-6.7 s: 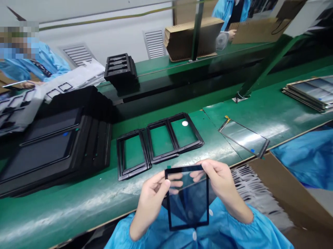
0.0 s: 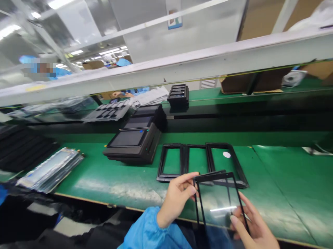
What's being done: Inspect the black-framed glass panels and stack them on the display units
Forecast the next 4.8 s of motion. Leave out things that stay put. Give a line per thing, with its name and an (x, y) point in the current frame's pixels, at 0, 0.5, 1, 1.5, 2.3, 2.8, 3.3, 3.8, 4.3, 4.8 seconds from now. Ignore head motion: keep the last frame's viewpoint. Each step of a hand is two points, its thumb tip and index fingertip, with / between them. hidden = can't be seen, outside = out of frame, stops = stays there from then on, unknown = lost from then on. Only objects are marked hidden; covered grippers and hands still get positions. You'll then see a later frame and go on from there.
glass touch panel with yellow ribbon cable: (221, 213) (219, 215) (218, 215) (219, 221) (220, 218) (219, 230) (217, 232) (218, 233) (220, 235) (222, 233)
black plastic bezel frame: (214, 210) (215, 209) (214, 209) (216, 214) (217, 215) (219, 230) (217, 232) (218, 233) (220, 235) (222, 233)
left hand: (199, 188)/(198, 174) (198, 186)/(197, 174) (197, 186)/(197, 174) (198, 187)/(197, 174) (199, 186)/(198, 174) (199, 196)/(200, 184) (200, 195)/(198, 181) (203, 198)/(200, 183) (204, 199)/(199, 183) (207, 205)/(205, 190)
right hand: (233, 212)/(238, 196) (230, 210)/(235, 195) (230, 210)/(234, 195) (230, 210)/(234, 195) (233, 212)/(237, 194) (242, 198)/(236, 194) (240, 203)/(233, 194) (242, 201)/(234, 195) (245, 205)/(236, 197) (246, 204)/(241, 200)

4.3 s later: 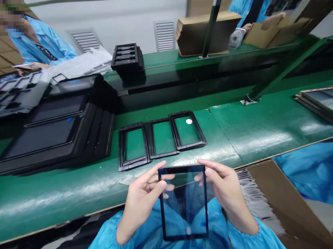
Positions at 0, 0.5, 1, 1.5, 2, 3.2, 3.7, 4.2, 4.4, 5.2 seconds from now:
glass touch panel with yellow ribbon cable: (184, 203) (185, 201) (187, 204) (186, 206) (198, 211) (182, 195) (188, 226) (194, 217) (185, 200) (179, 189)
black plastic bezel frame: (184, 203) (185, 201) (187, 204) (186, 206) (198, 211) (182, 195) (188, 226) (194, 217) (185, 200) (179, 189)
left hand: (167, 178)/(163, 161) (170, 183)/(169, 166) (172, 180)/(173, 169) (172, 183)/(173, 170) (171, 207)/(187, 214) (159, 196)/(161, 183) (161, 192)/(162, 171) (176, 199)/(180, 168) (173, 189)/(174, 162) (157, 178)/(155, 165)
right hand: (203, 167)/(196, 161) (204, 165)/(200, 162) (201, 168)/(199, 167) (201, 173)/(198, 170) (218, 207)/(216, 204) (201, 214)/(188, 221) (196, 186)/(190, 175) (184, 185)/(179, 180) (197, 171)/(189, 168) (211, 160)/(203, 165)

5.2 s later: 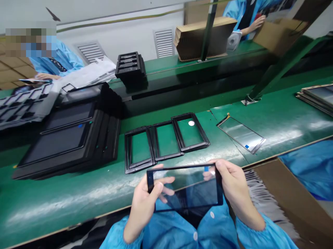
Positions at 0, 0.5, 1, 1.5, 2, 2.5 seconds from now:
glass touch panel with yellow ribbon cable: (185, 187) (188, 193) (183, 196) (190, 198) (196, 197) (192, 183)
black plastic bezel frame: (185, 187) (188, 193) (183, 196) (190, 198) (196, 197) (192, 183)
left hand: (163, 178)/(161, 166) (182, 176)/(187, 174) (179, 171)/(185, 163) (176, 173)/(181, 166) (184, 185)/(187, 167) (169, 171)/(169, 164)
right hand: (215, 159)/(207, 165) (206, 172)/(204, 168) (201, 165)/(191, 162) (204, 160)/(198, 174) (191, 176)/(190, 188) (224, 161)/(214, 154)

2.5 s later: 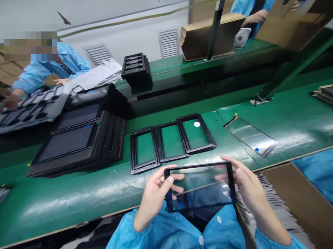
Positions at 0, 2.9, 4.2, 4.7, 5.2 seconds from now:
glass touch panel with yellow ribbon cable: (200, 187) (62, 147) (57, 146) stops
black plastic bezel frame: (200, 187) (62, 147) (57, 146) stops
glass touch panel with yellow ribbon cable: (250, 136) (250, 136) hidden hidden (229, 160)
black plastic bezel frame: (144, 149) (144, 149) (144, 150) (139, 153) (162, 172)
left hand: (175, 174)/(175, 166) (66, 148)/(71, 138) (137, 138)/(133, 134) (133, 135)/(129, 133) (142, 156)/(143, 141)

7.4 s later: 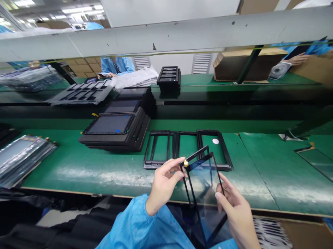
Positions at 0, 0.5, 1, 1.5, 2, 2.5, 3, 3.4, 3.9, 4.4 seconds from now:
glass touch panel with yellow ribbon cable: (209, 199) (209, 199) (210, 199) (207, 193) (204, 194) (204, 194) (207, 204) (206, 207) (209, 217) (205, 191)
black plastic bezel frame: (201, 183) (200, 184) (202, 185) (204, 191) (204, 194) (204, 194) (207, 204) (206, 207) (209, 217) (205, 191)
left hand: (186, 172)/(185, 158) (184, 170)/(183, 157) (185, 171)/(184, 158) (187, 174)/(186, 160) (186, 171)/(185, 158) (186, 170)/(185, 157) (190, 182)/(191, 171) (189, 184)/(190, 174) (200, 193)/(214, 191) (183, 175)/(180, 168)
right hand: (216, 190)/(219, 174) (216, 192)/(220, 176) (217, 193)/(219, 176) (217, 191)/(221, 175) (215, 192)/(220, 175) (214, 193)/(219, 176) (227, 173)/(220, 173) (226, 177)/(220, 178) (212, 188)/(206, 177) (242, 178)/(231, 188)

